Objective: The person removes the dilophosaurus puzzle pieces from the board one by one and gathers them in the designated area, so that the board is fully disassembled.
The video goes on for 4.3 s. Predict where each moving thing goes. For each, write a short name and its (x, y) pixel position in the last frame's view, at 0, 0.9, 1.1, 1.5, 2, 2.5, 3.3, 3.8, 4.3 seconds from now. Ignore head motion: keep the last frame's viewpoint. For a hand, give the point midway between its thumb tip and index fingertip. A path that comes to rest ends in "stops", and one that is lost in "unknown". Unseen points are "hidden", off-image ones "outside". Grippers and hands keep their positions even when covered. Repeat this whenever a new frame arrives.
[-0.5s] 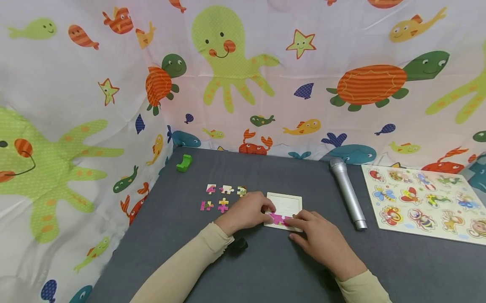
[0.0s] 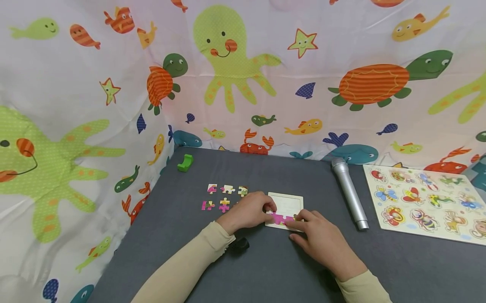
pink and green corner puzzle piece: (275, 218) (275, 217) (273, 216) (247, 220) (201, 225) stops
left hand: (277, 215) (277, 210) (276, 209) (249, 211) (205, 216) (205, 218) (264, 213) (283, 217) (284, 219)

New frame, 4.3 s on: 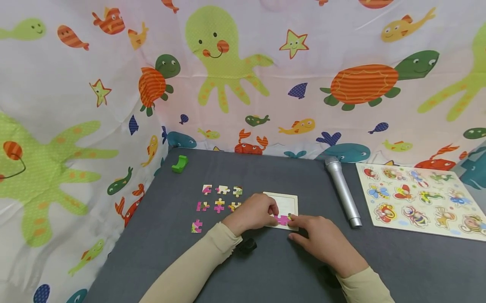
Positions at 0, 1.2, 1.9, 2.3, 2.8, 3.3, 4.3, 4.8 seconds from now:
magenta edge puzzle piece: (283, 220) (281, 219) (254, 218) (224, 222) (216, 225) stops
left hand: (279, 218) (279, 212) (254, 212) (225, 215) (216, 219) (218, 218) (286, 213) (288, 215)

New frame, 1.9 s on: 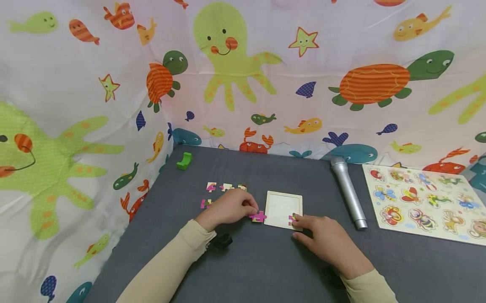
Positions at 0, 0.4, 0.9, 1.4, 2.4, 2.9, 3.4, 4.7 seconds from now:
magenta edge puzzle piece: (258, 217) (229, 220) (220, 223) stops
green corner puzzle piece with pink patch: (292, 221) (292, 221) (292, 221) (292, 221) (295, 220) (295, 221) (292, 215) (255, 222)
left hand: (259, 211) (230, 213) (221, 217) (222, 216) (291, 213) (293, 215) (295, 214) (258, 213)

